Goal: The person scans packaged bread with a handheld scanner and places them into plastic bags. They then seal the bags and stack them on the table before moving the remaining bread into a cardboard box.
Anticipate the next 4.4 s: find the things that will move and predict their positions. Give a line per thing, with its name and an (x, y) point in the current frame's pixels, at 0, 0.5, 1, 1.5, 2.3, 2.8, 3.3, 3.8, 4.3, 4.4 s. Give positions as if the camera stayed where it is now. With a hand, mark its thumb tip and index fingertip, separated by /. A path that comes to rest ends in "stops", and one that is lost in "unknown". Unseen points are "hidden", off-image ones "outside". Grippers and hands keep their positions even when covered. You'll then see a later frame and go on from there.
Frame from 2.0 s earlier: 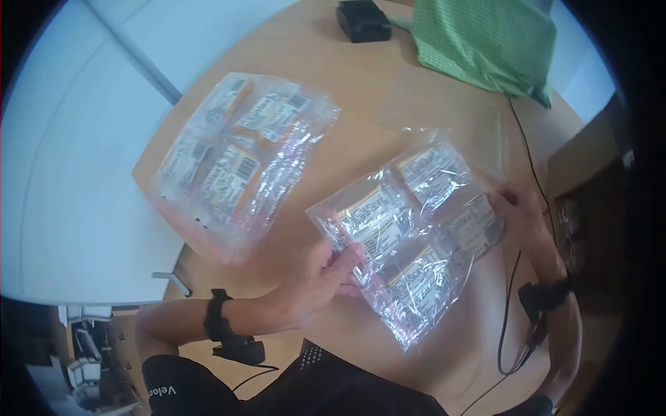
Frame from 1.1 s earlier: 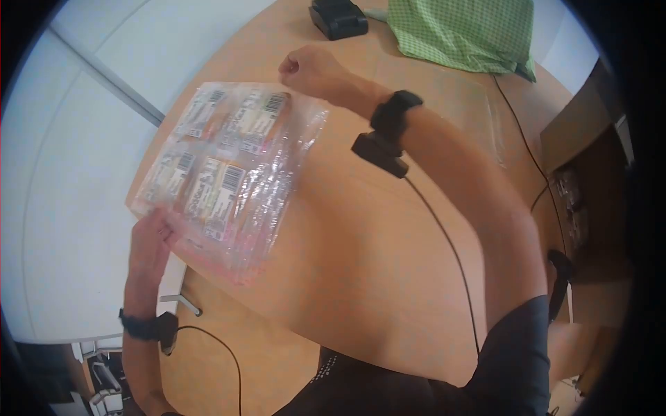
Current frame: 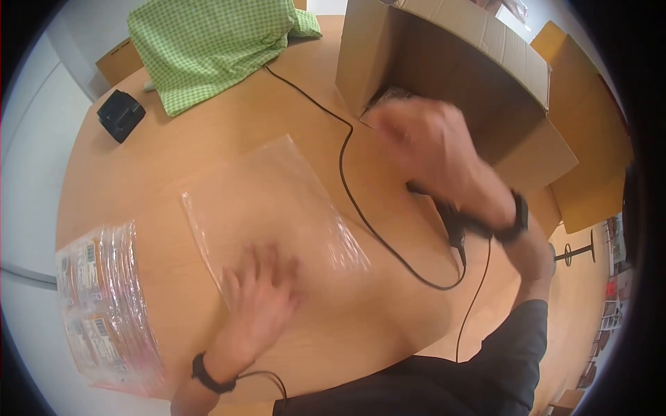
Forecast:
large clear plastic bag: (273, 224) (276, 246) (255, 267) (255, 267) (255, 267) (255, 267) (255, 267) (257, 259) (254, 262) (261, 257)
wrapped bread pack with barcode label: (378, 105) (396, 99) (319, 221) (290, 212) (302, 213) (291, 205) (334, 252) (353, 347) (250, 277) (245, 273)
black handheld barcode scanner: (447, 216) (447, 216) (447, 216) (427, 196) (380, 220) (416, 196) (415, 203) stops
left hand: (297, 292)/(291, 255) (321, 309)/(308, 259) (318, 232)/(324, 208) (285, 211)/(286, 186) (297, 215)/(294, 190) (276, 206)/(280, 192) (332, 274)/(327, 247) (287, 299)/(282, 294) (275, 313)/(271, 297) (318, 358)/(299, 334)
right hand: (379, 140)/(385, 134) (407, 112)/(408, 104) (417, 254)/(412, 227) (426, 215)/(432, 174) (382, 249)/(386, 183) (418, 210)/(424, 169) (373, 268)/(351, 241) (394, 342)/(382, 344) (328, 328)/(299, 307) (320, 324)/(292, 301)

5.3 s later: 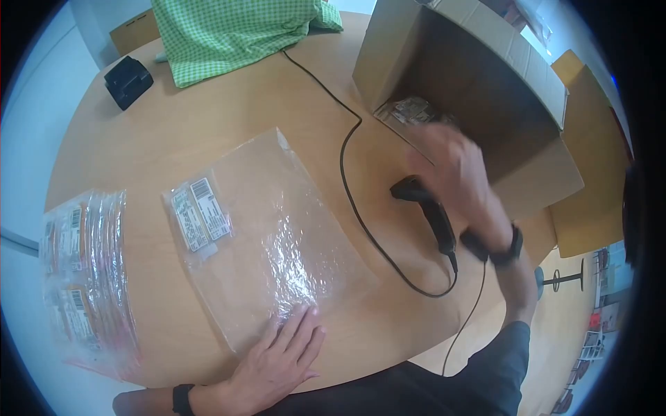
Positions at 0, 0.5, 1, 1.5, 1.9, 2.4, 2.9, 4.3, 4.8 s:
wrapped bread pack with barcode label: (446, 136) (447, 134) (337, 193) (317, 187) (324, 193) (295, 187) (386, 277) (267, 176) (267, 176)
black handheld barcode scanner: (425, 205) (425, 205) (428, 199) (424, 209) (388, 216) (429, 199) stops
left hand: (315, 378)/(319, 332) (362, 342)/(356, 289) (322, 193)/(325, 174) (302, 187)/(305, 172) (311, 193)/(313, 179) (286, 185)/(283, 172) (305, 345)/(307, 288) (304, 375)/(295, 346) (308, 334)/(324, 305)
right hand: (414, 161)/(417, 146) (450, 152)/(453, 134) (425, 237)/(437, 206) (418, 236)/(429, 169) (395, 250)/(395, 177) (427, 215)/(441, 175) (395, 293)/(397, 269) (383, 298)/(378, 285) (421, 122)/(425, 117)

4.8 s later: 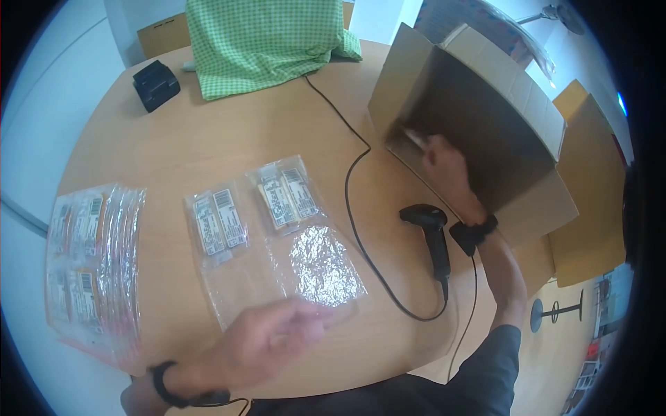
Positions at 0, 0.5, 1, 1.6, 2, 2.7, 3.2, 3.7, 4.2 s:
wrapped bread pack with barcode label: (415, 138) (342, 220) (313, 207) (310, 208) (312, 211) (301, 196) (362, 334) (270, 285) (252, 279)
black handheld barcode scanner: (431, 231) (431, 231) (428, 221) (375, 234) (371, 235) (407, 221) stops
left hand: (312, 332)/(327, 310) (340, 225)/(340, 207) (309, 211)/(312, 183) (309, 212)/(312, 193) (312, 214)/(313, 198) (289, 180)/(302, 182) (282, 316)/(279, 296) (265, 324)/(270, 310) (272, 246)/(257, 197)
right hand: (427, 154)/(431, 150) (407, 289)/(415, 286) (416, 232)/(430, 201) (382, 267)/(382, 193) (377, 267)/(378, 195) (388, 245)/(413, 179) (384, 330)/(376, 319) (316, 337)/(293, 315) (373, 281)/(367, 268)

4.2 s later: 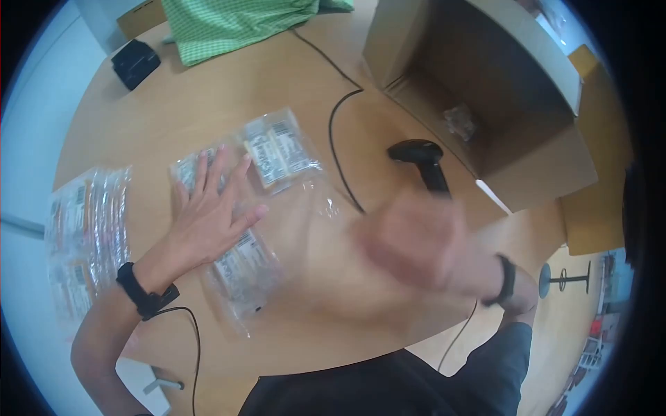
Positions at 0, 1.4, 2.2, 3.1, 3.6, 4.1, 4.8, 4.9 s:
large clear plastic bag: (260, 208) (260, 208) (260, 208) (260, 208) (260, 208) (260, 208) (273, 193) (274, 195)
wrapped bread pack with barcode label: (459, 123) (449, 85) (280, 145) (268, 138) (321, 162) (346, 327) (333, 246) (331, 249)
black handheld barcode scanner: (424, 163) (424, 163) (421, 152) (416, 149) (440, 166) stops
left hand: (261, 207)/(242, 156) (258, 127)/(265, 133) (267, 152)/(267, 129) (256, 142)/(257, 121) (300, 170)/(295, 117) (290, 279)/(296, 225) (265, 272)/(269, 249) (263, 275)/(266, 257)
right hand: (376, 242)/(368, 227) (472, 118)/(470, 101) (420, 180)/(424, 147) (419, 178)/(426, 123) (414, 216)/(441, 142) (373, 338)/(360, 331) (344, 285)/(324, 277) (336, 295)/(321, 288)

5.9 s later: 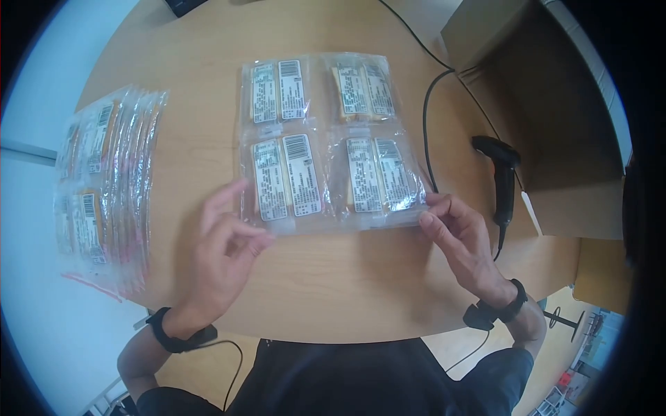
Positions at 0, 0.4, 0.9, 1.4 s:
large clear plastic bag: (328, 140) (319, 141) (296, 178) (208, 166)
wrapped bread pack with barcode label: (278, 92) (278, 89) (291, 107) hidden
wrapped bread pack with barcode label: (363, 92) (366, 96) (368, 144) (299, 73)
wrapped bread pack with barcode label: (286, 177) (275, 174) (245, 191) (93, 197)
wrapped bread pack with barcode label: (379, 175) (366, 179) (331, 233) (249, 247)
left hand: (273, 244)/(261, 229) (248, 209)/(244, 209) (238, 221)/(257, 226) (81, 259)/(109, 256)
right hand: (424, 217)/(426, 221) (404, 209)/(403, 208) (403, 172)/(393, 148) outside

